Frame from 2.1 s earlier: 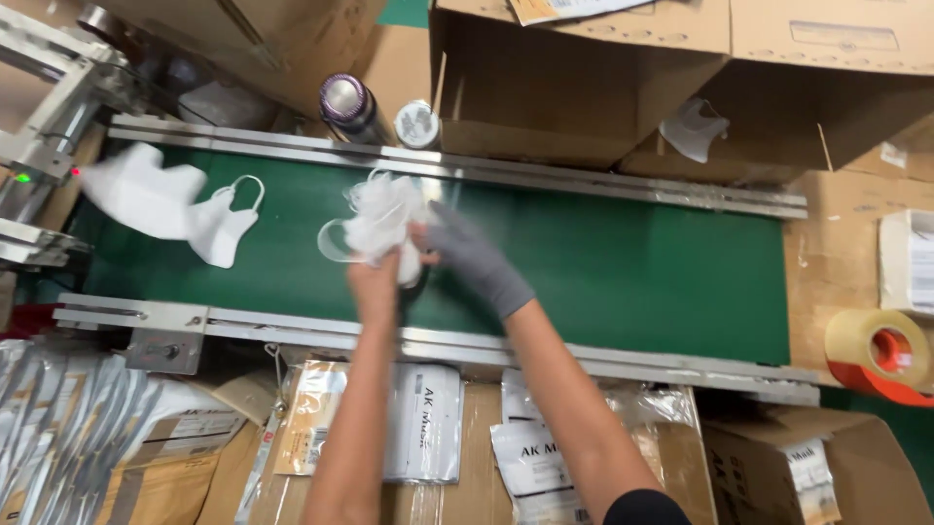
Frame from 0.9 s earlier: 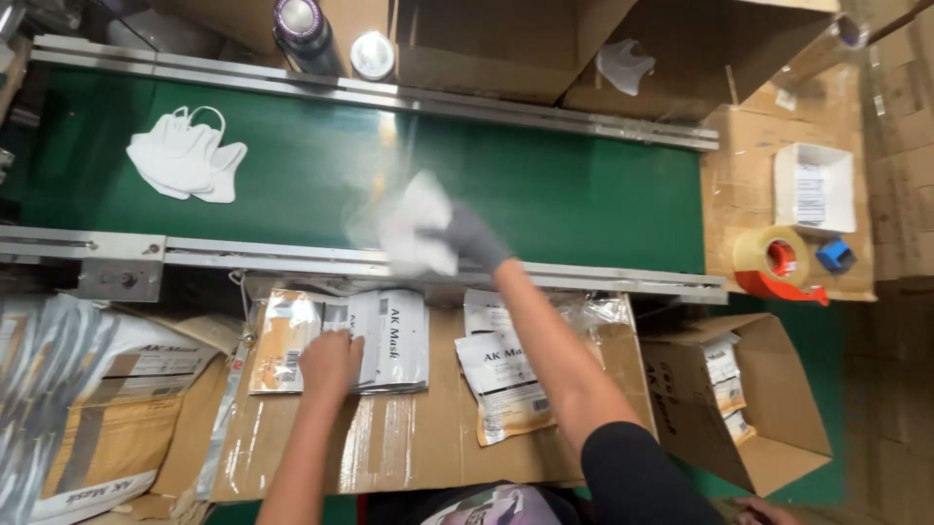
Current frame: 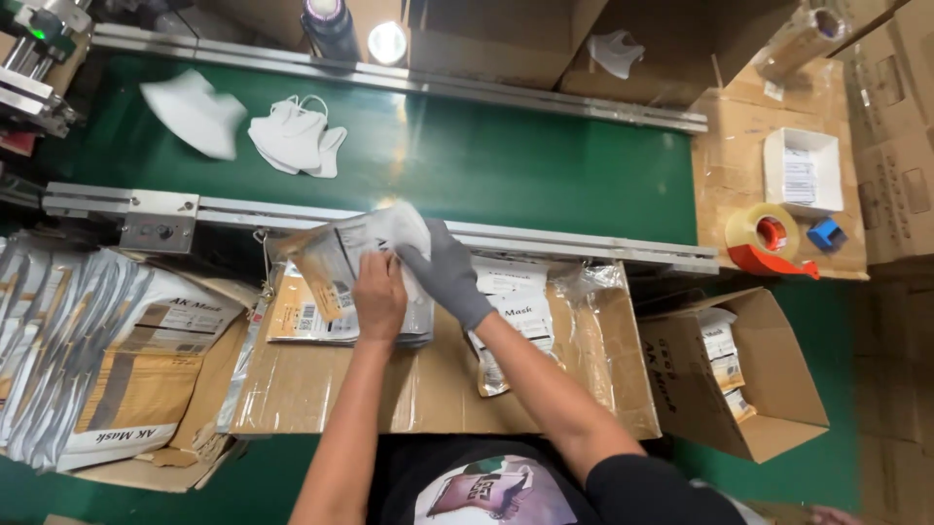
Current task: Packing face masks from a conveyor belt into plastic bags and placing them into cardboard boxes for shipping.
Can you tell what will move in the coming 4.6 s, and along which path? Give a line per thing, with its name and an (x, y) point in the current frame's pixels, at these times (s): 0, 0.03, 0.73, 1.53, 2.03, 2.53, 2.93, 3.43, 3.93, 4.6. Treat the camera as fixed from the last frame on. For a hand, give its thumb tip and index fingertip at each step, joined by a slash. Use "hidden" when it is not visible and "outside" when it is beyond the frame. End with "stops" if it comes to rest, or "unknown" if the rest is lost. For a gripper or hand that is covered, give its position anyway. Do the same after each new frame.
stack of white face masks: (298, 141) (298, 141) (298, 141) (298, 141) (298, 141) (298, 141) (298, 141) (332, 113) (411, 91) (455, 65)
AK Mask plastic bag: (347, 260) (356, 253) (419, 249) (429, 298) (461, 259) (491, 316) (490, 282) stops
left hand: (384, 255)/(383, 253) (391, 249)/(390, 246) (421, 297)/(417, 292) (400, 255)/(395, 250) (403, 227)/(410, 235) (484, 377)/(487, 347) (439, 258)/(438, 247) (370, 153)/(342, 146) (308, 138)/(294, 136) (450, 151)/(443, 133)
right hand: (407, 254)/(422, 236) (406, 251)/(424, 228) (441, 247)/(434, 229) (413, 275)/(411, 265) (476, 316)/(480, 293) (501, 290)/(509, 275) (468, 250)/(475, 240) (445, 173)/(443, 175) (434, 137)/(434, 125) (469, 128)/(472, 118)

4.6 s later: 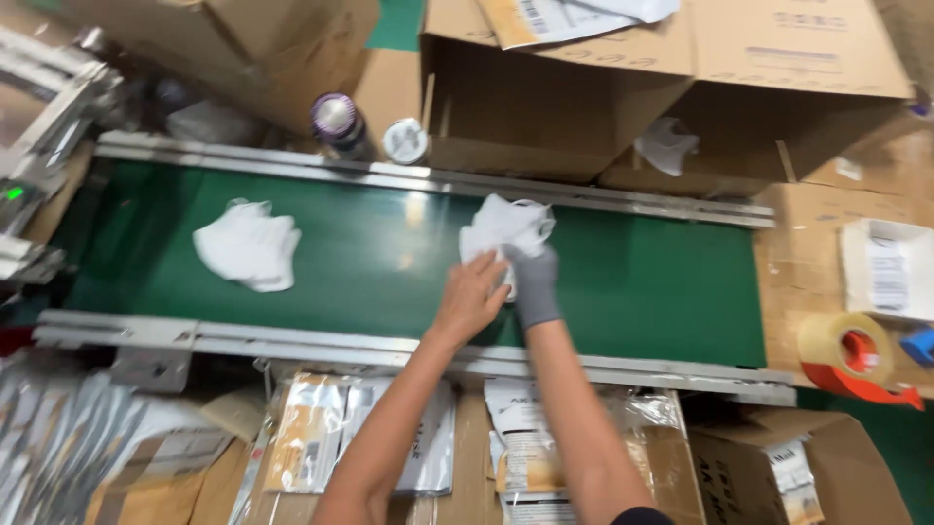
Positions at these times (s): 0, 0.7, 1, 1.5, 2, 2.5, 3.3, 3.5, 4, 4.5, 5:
stack of white face masks: (504, 241) (521, 308) (540, 312) (555, 322) (554, 325) (547, 321) (471, 271) (384, 278) (406, 317) (406, 355) (424, 439)
left hand: (488, 283)/(479, 263) (443, 316)/(416, 290) (448, 305)/(428, 288) (446, 302)/(426, 286) (445, 303)/(428, 287) (445, 306)/(429, 290) (405, 289)/(402, 284) (382, 298)/(374, 282) (398, 322)/(375, 298) (405, 349)/(390, 328) (409, 403)/(395, 381)
right hand: (507, 250)/(509, 235) (519, 304)/(523, 284) (526, 303)/(545, 299) (532, 303)/(550, 292) (533, 303)/(549, 294) (530, 302)/(546, 294) (459, 291)/(461, 269) (448, 276)/(439, 249) (413, 351)/(412, 303) (450, 340)/(464, 276) (443, 396)/(478, 315)

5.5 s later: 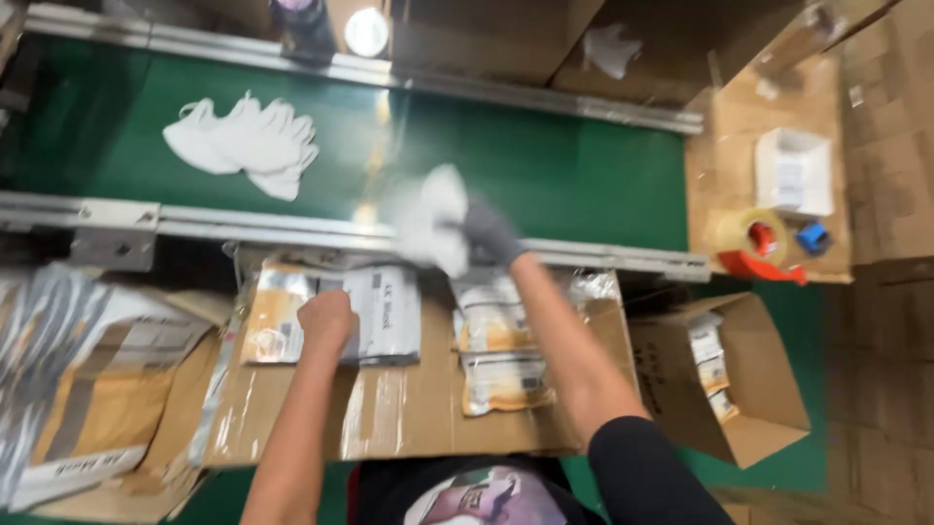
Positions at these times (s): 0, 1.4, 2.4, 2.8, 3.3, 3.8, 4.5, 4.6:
stack of white face masks: (260, 143) (260, 143) (260, 143) (260, 143) (260, 143) (374, 124) (415, 119) (426, 109)
AK Mask plastic bag: (333, 314) (387, 221) (415, 310) (474, 291) (509, 340) stops
left hand: (344, 314)/(344, 312) (383, 274)/(412, 255) (434, 273)/(423, 276) (416, 248)/(419, 257) (414, 256)/(411, 246) (443, 174)/(422, 144) (419, 163)/(416, 162) (432, 158)/(422, 145)
right hand: (441, 220)/(444, 198) (413, 256)/(414, 231) (438, 273)/(446, 279) (495, 321)/(494, 298) (531, 297)/(559, 269) (476, 184)/(471, 190) (428, 135)/(427, 123) (432, 128)/(437, 115)

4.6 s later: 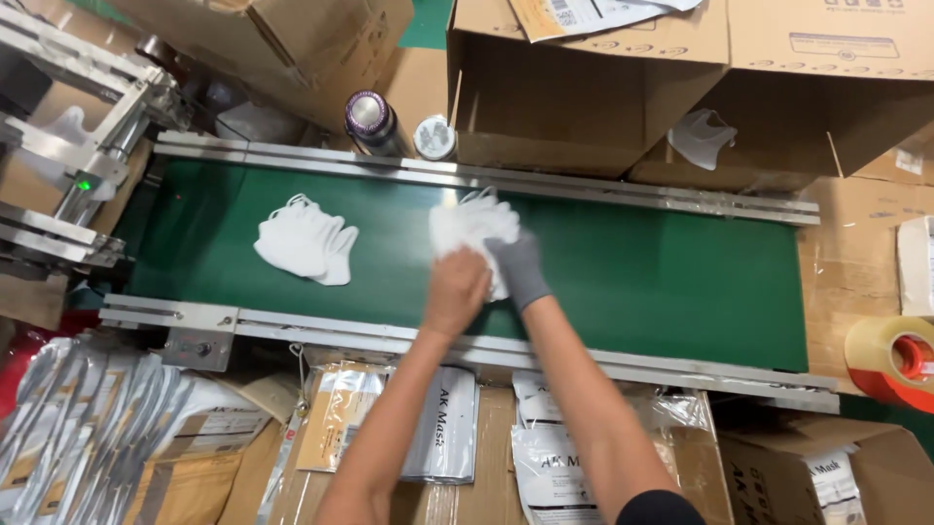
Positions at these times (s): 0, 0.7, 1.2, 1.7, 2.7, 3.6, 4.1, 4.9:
stack of white face masks: (476, 238) (490, 472) (526, 466) (533, 487) (541, 326) hidden outside hidden
left hand: (482, 276)/(471, 263) (441, 284)/(413, 273) (472, 329)/(432, 283) (474, 327)/(432, 282) (380, 239)/(319, 217) (430, 299)/(413, 277) (436, 352)/(423, 319) (417, 403)/(415, 403)
right hand: (483, 241)/(488, 226) (483, 299)/(483, 275) (543, 311)/(554, 289) (548, 307)/(559, 288) (573, 288)/(578, 269) (453, 331)/(465, 280) (452, 332)/(454, 285) (485, 367)/(482, 347)

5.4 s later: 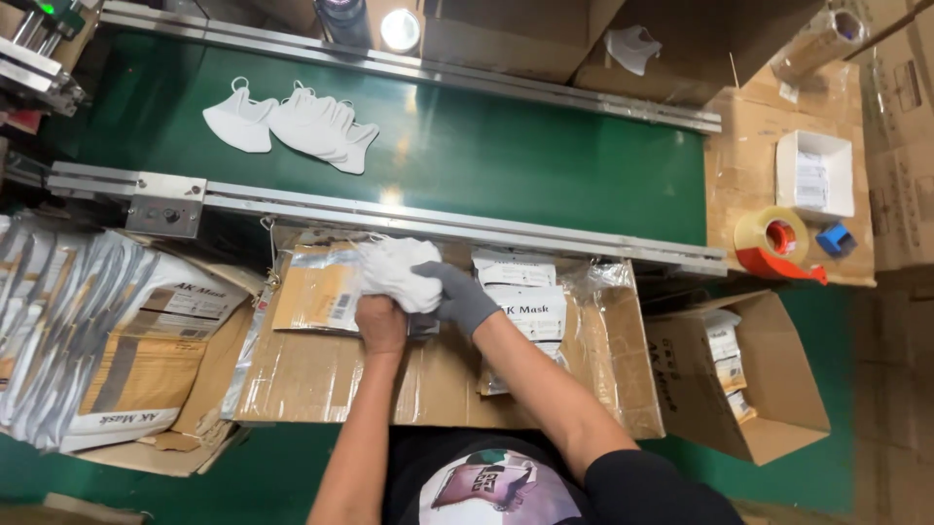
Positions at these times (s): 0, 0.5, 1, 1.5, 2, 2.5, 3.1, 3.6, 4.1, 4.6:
AK Mask plastic bag: (343, 293) (386, 268) (396, 255) (414, 308) (419, 323) (546, 277) (528, 322) (715, 320) (866, 388) (785, 340)
bunch of filled AK Mask bags: (515, 270) (515, 270) (515, 270) hidden hidden hidden (530, 337) (634, 345) (781, 392) (696, 355)
left hand: (393, 296)/(391, 296) (434, 271)/(431, 267) (424, 292)/(442, 290) (380, 244)/(376, 234) (383, 231)/(382, 232) (498, 307)/(469, 260) (501, 355)/(481, 302) (354, 265)/(356, 251) (620, 273)/(619, 269) (673, 357)/(679, 317)
right hand: (416, 268)/(401, 261) (423, 283)/(429, 269) (412, 266)/(411, 249) (430, 275)/(448, 243) (426, 296)/(431, 297) (534, 277)/(544, 263) (517, 293)/(513, 300) (692, 360)/(700, 330) (797, 401)/(798, 384) (683, 368)/(718, 345)

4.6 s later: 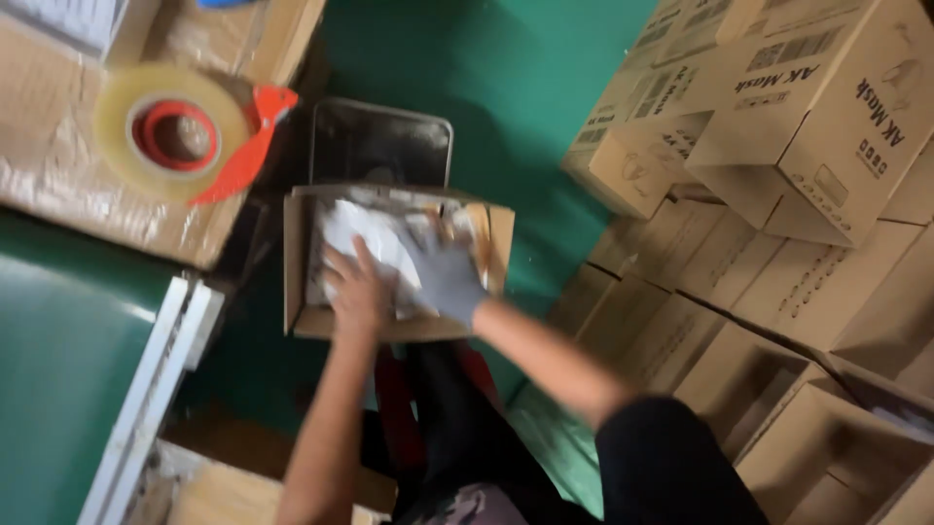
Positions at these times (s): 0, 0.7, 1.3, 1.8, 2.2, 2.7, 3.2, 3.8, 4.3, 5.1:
AK Mask plastic bag: (394, 260) (390, 278) (391, 258) (394, 260) (424, 263) (354, 243) (354, 243) hidden hidden hidden
small cardboard box: (398, 264) (398, 264) (398, 264) (398, 264) (411, 277) (411, 290) (377, 246) (405, 257) (389, 205) (420, 219)
printed paper slip: (66, 15) (66, 15) outside (274, 153) (366, 263) hidden hidden hidden hidden hidden
left hand: (393, 277)/(347, 235) (357, 244)/(351, 224) (129, 12)/outside (261, 170)/(247, 187) (339, 288)/(295, 263) (401, 306)/(383, 290) (403, 283)/(354, 284) (407, 229)/(382, 201) (410, 195)/(370, 175) (269, 185)/(178, 150)
right hand: (408, 285)/(401, 222) (413, 286)/(404, 233) (421, 286)/(407, 227) (401, 291)/(402, 227) (462, 287)/(459, 268) (394, 288)/(370, 266) (381, 259)/(356, 249) (429, 258)/(419, 238) (478, 129)/(475, 114) (437, 215)/(424, 179)

